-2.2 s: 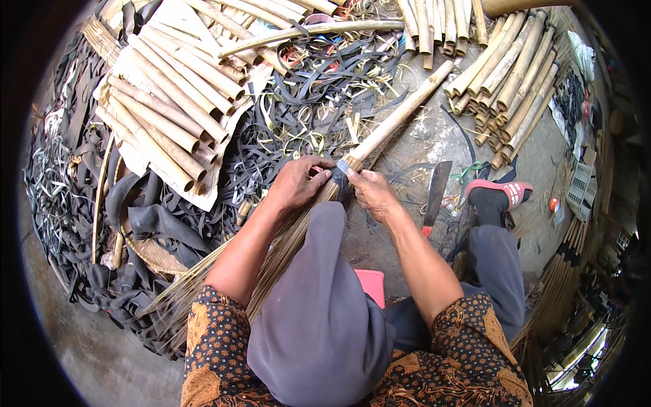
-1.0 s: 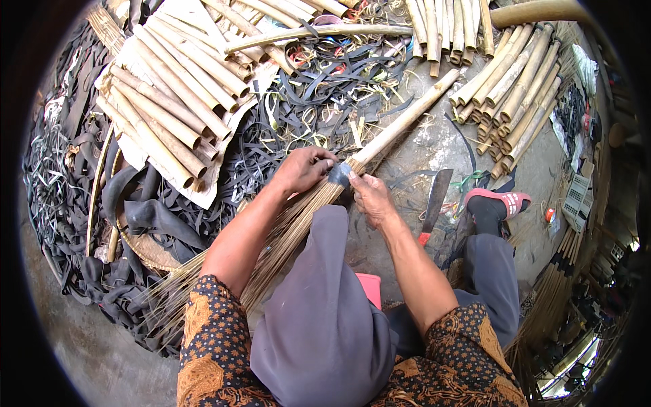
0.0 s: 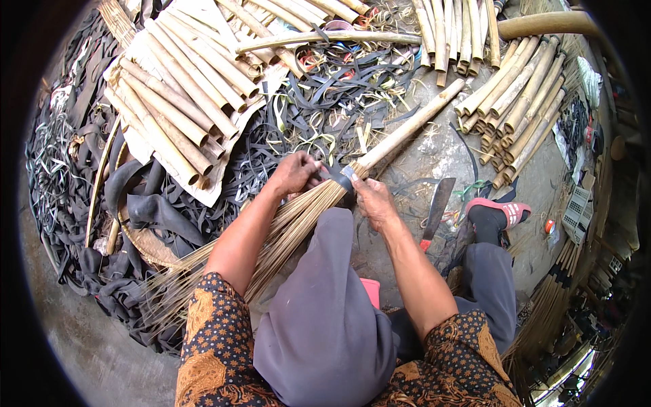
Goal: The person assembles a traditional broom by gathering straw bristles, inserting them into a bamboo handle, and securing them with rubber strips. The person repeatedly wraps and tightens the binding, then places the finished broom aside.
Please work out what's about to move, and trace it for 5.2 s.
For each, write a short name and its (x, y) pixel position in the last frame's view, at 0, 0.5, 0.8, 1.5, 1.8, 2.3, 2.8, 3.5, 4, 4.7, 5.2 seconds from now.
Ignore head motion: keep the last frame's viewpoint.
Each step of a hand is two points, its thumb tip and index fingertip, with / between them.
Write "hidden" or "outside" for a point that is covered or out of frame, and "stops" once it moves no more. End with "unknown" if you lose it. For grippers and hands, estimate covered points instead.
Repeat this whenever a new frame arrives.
dark rubber strip: (343, 177) (346, 174) (324, 176) (343, 169) (354, 177) (347, 172) (351, 174) (352, 178) (356, 186) (356, 177) (355, 176)
left hand: (318, 162)/(313, 166) (344, 191)/(338, 175) (296, 162)/(287, 175) (330, 180)/(325, 175) (351, 200)/(342, 199) (342, 189)/(326, 177) (349, 201)/(332, 171) (343, 196)/(329, 179) (345, 191)/(327, 177) (352, 174)/(357, 190) (359, 190)/(339, 178)
right hand: (353, 175)/(358, 188) (354, 174)/(360, 187) (352, 175)/(358, 188) (346, 174)/(345, 189) (360, 184)/(360, 190) (353, 179)/(354, 190) (355, 179)/(360, 193) (363, 189)/(357, 195) (380, 222)/(373, 228) (358, 176)/(353, 173) (353, 158)/(354, 152)

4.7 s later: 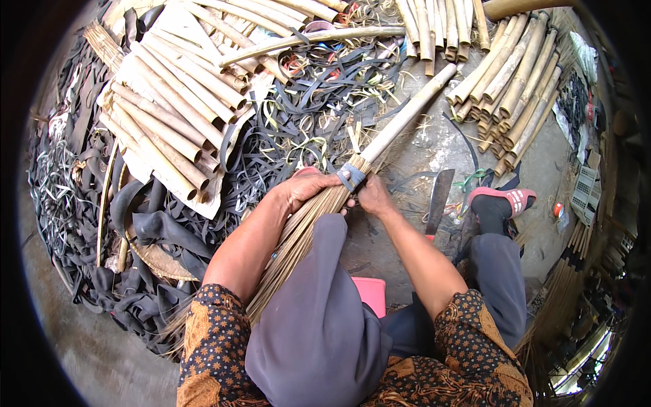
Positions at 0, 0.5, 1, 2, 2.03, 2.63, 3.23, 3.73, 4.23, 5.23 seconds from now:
straw broom with bamboo handle: (356, 168) (352, 176) (350, 170) (353, 167) (353, 168) (349, 168) (346, 164) (344, 165) (345, 164) (338, 167)
dark rubber strip: (351, 177) (348, 178) (347, 176) (347, 173) (347, 174) (342, 174) (340, 170) (340, 170) (340, 169) (334, 172)
machete with red handle: (436, 206) (436, 206) (436, 206) (436, 206) (436, 206) (433, 217) (401, 177) (372, 184) (389, 177) (368, 185)
left hand: (344, 176)/(352, 191) (354, 191)/(334, 181) (349, 190)/(334, 172) (349, 183)/(330, 180) (350, 184)/(330, 179) (347, 192)/(329, 165) (340, 189)/(321, 176) (341, 189)/(326, 176) (339, 191)/(324, 178) (330, 186)/(319, 170)
right hand: (353, 177)/(348, 174) (344, 160)/(344, 153) (346, 175)/(352, 172) (352, 186)/(359, 182) (354, 185)/(361, 181) (418, 238)/(439, 232) (411, 191)/(416, 194) (392, 194)/(399, 204) (395, 183)/(398, 195) (392, 191)/(398, 196)

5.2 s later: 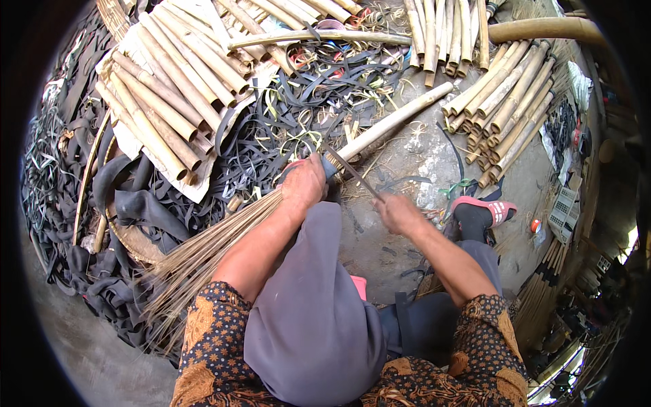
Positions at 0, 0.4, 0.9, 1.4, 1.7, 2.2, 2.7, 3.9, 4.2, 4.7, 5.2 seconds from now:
straw broom with bamboo handle: (332, 163) (332, 165) (331, 165) (331, 166) (333, 168) (332, 166) (329, 169) (330, 166) (326, 166) (322, 166) (316, 168)
dark rubber strip: (327, 167) (327, 170) (325, 170) (325, 171) (329, 172) (327, 170) (324, 173) (326, 169) (322, 169) (316, 170) (311, 172)
machete with red handle: (362, 181) (380, 170) (359, 183) (356, 194) (377, 186) (374, 181) (359, 193) (365, 188) (374, 178) (362, 187) (353, 186)
right hand: (382, 191)/(386, 196) (381, 194)/(384, 200) (372, 203)/(376, 208) (373, 205)/(376, 212) (379, 205)/(382, 213) (377, 205)/(381, 212) (370, 215)/(376, 222) (379, 207)/(382, 211) (378, 208)/(381, 211) (372, 210)/(377, 212) (372, 209)/(375, 209)

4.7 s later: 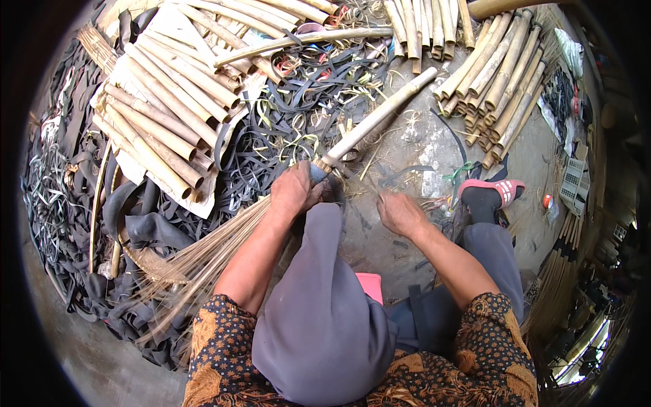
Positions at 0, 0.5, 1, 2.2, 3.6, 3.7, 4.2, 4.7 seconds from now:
machete with red handle: (361, 183) (352, 184) (346, 183) (362, 171) (442, 192) stops
dark rubber strip: hidden hidden hidden hidden (360, 155) (373, 161) (408, 181) (405, 178)
left hand: (320, 185)/(304, 170) (319, 189)/(301, 173) (320, 187)/(304, 168) (323, 187)/(313, 171) (308, 208)/(293, 176) (310, 208)/(297, 179) (308, 207)/(286, 179) (304, 205)/(282, 179)
right hand: (376, 205)/(382, 206) (376, 204)/(380, 204) (372, 204)/(376, 205) (373, 202)/(378, 202) (365, 160)/(371, 162) (382, 166)/(385, 170) (440, 206)/(446, 199) (411, 216)/(415, 210)

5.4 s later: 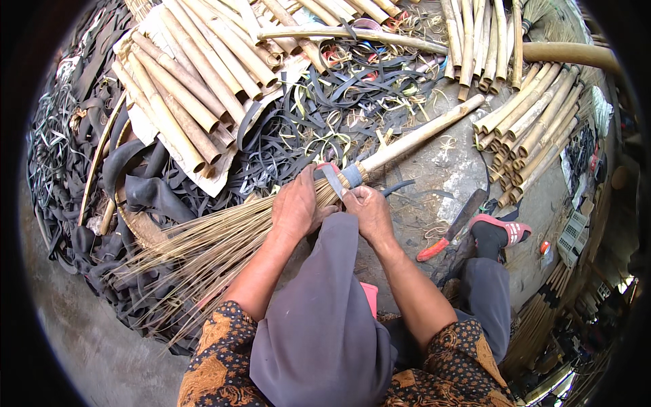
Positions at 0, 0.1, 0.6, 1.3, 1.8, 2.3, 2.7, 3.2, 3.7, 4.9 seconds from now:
straw broom with bamboo handle: (354, 174) (354, 174) (353, 173) (382, 205) (369, 179) (372, 176) stops
dark rubber strip: (352, 175) (352, 175) (351, 174) (382, 205) (369, 178) (368, 174) (367, 171) (369, 175) (367, 174) hidden
dark rubber strip: (336, 183) (334, 183) (335, 189) (350, 217) (348, 194) (345, 170) (348, 182) (351, 185) stops
left hand: (332, 210)/(309, 167) (333, 209)/(313, 165) (332, 207)/(318, 172) (346, 240)/(347, 216) (348, 216)/(337, 184) (345, 196)/(337, 172) (348, 207)/(338, 179) (348, 209)/(338, 174) (344, 204)/(333, 175) (348, 212)/(334, 178)
right hand: (344, 191)/(347, 201) (344, 191)/(346, 201) (346, 198)/(342, 208) (361, 205)/(362, 204) (368, 204)/(375, 204) (358, 179)/(353, 191) (368, 184)/(368, 181) (362, 184)/(374, 189) (360, 208)/(361, 211) (357, 174)/(360, 176)

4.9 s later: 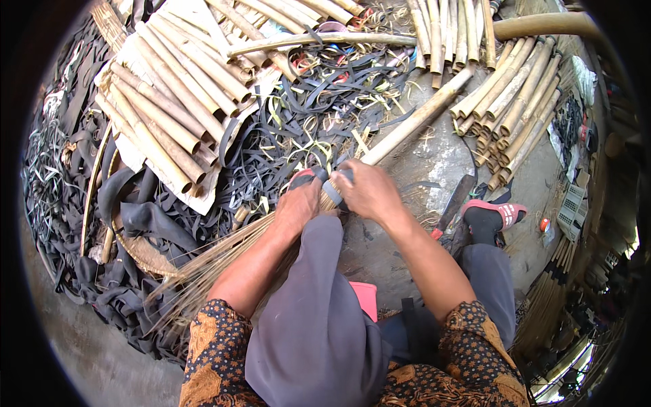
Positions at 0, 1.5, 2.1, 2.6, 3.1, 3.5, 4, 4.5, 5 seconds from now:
dark rubber strip: hidden (344, 162) (354, 172) (351, 169) (355, 173) (351, 174) (348, 168) (358, 174) (350, 169)
dark rubber strip: (334, 190) (322, 176) (334, 187) (337, 186) (337, 188) (338, 191) (345, 205) (337, 196) (334, 187)
left hand: (334, 215)/(316, 183) (326, 206)/(306, 169) (330, 208)/(314, 182) (326, 206)/(313, 182) (339, 202)/(318, 173) (338, 205)/(317, 182) (338, 194)/(314, 182) (334, 189)/(339, 198) (342, 198)/(319, 180)
right hand: (335, 176)/(341, 177) (329, 178)/(329, 193) (340, 188)/(336, 197) (349, 193)/(348, 200) (344, 187)/(351, 199) (350, 192)/(347, 207) (376, 252)/(368, 260) (347, 205)/(338, 203) (354, 177)/(352, 165)

